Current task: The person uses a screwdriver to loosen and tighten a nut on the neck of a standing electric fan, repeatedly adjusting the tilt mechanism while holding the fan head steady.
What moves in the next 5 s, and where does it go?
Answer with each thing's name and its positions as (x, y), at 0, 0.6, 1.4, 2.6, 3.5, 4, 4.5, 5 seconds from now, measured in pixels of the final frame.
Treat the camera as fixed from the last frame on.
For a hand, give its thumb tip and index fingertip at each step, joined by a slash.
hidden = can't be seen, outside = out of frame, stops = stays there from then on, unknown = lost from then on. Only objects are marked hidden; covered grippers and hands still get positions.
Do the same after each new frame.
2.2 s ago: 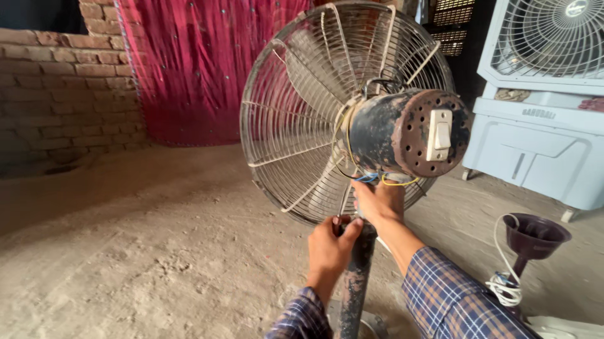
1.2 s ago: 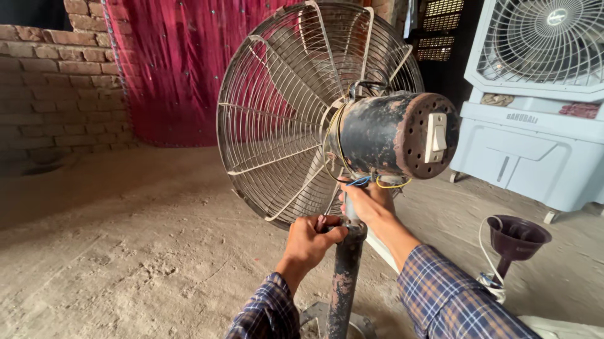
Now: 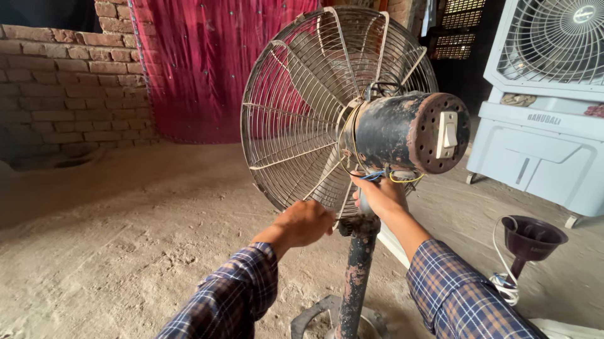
screwdriver with thin dark shaft: (336, 219) (337, 220) (338, 217) (338, 216) (342, 216) (343, 218) (350, 216) (336, 214)
left hand: (331, 211)/(326, 235) (333, 212)/(330, 233) (336, 209)/(331, 234) (324, 217)/(317, 225) (330, 219)/(328, 219) (336, 211)/(323, 227) (339, 220)/(333, 216) (332, 209)/(331, 224)

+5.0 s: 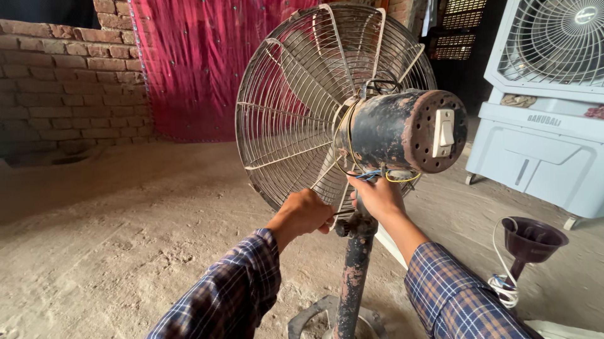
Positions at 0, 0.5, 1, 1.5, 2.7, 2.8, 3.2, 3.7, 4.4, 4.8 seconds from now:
screwdriver with thin dark shaft: (335, 214) (336, 217) (340, 218) (338, 218) (345, 219) (345, 223) (336, 219) (336, 219) stops
left hand: (331, 209)/(330, 224) (332, 215)/(332, 227) (336, 219)/(331, 232) (333, 225)/(329, 233) (345, 217)/(323, 230) (337, 221)/(324, 232) (331, 213)/(328, 225) (325, 214)/(329, 228) stops

